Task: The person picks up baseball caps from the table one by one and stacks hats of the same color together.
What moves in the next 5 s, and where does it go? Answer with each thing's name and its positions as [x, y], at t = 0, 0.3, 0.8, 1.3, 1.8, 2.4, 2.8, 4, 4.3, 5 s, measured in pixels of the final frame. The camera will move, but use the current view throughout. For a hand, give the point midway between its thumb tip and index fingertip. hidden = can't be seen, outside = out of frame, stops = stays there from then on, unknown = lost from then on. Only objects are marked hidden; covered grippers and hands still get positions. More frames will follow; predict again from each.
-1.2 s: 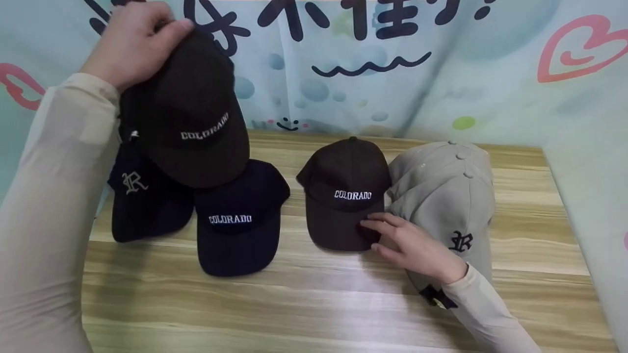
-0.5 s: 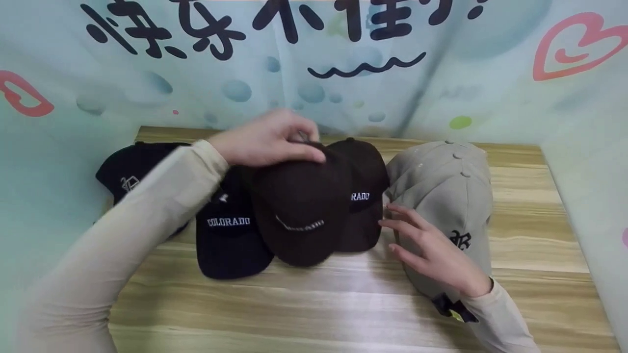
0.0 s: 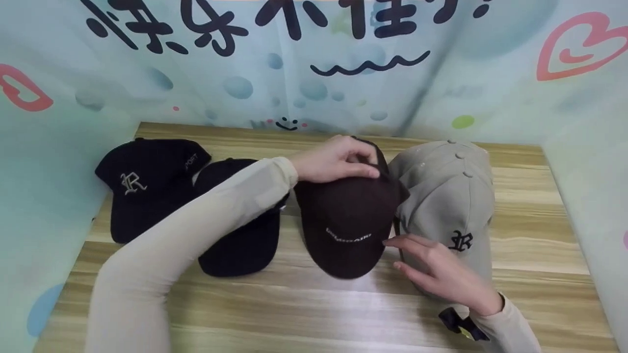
brown COLORADO cap: [347, 216] [349, 214] [346, 207] [345, 204] [343, 200] stops
navy COLORADO cap: [245, 235] [245, 235] [245, 235] [245, 235] [245, 235] [245, 235] [229, 217] [242, 204] stops
left hand: [372, 168] [369, 161] [357, 147] [355, 142] [349, 136] [283, 152] [233, 191] [183, 161] [145, 146] [144, 140]
right hand: [387, 247] [378, 253] [365, 255] [356, 248] [356, 239] [354, 235] [354, 236] [380, 228] [339, 243] [259, 254]

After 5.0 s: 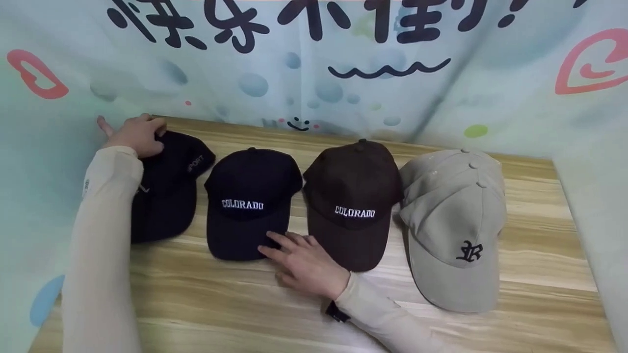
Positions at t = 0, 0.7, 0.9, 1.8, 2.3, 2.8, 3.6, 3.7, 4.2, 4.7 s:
navy COLORADO cap: [251, 202] [256, 193] [257, 193] [270, 197] [270, 197] [270, 197] hidden hidden hidden hidden
black cap with gothic R: [165, 182] [158, 163] [156, 163] [149, 151] [162, 125] [206, 195] [255, 216] [255, 211] [254, 208] [253, 207]
left hand: [156, 133] [147, 113] [151, 112] [151, 104] [136, 87] [195, 148] [274, 165] [272, 158] [282, 186] [280, 185]
right hand: [266, 254] [266, 249] [266, 249] [273, 251] [291, 244] [310, 233] [323, 234] [325, 235] [325, 237] [333, 233]

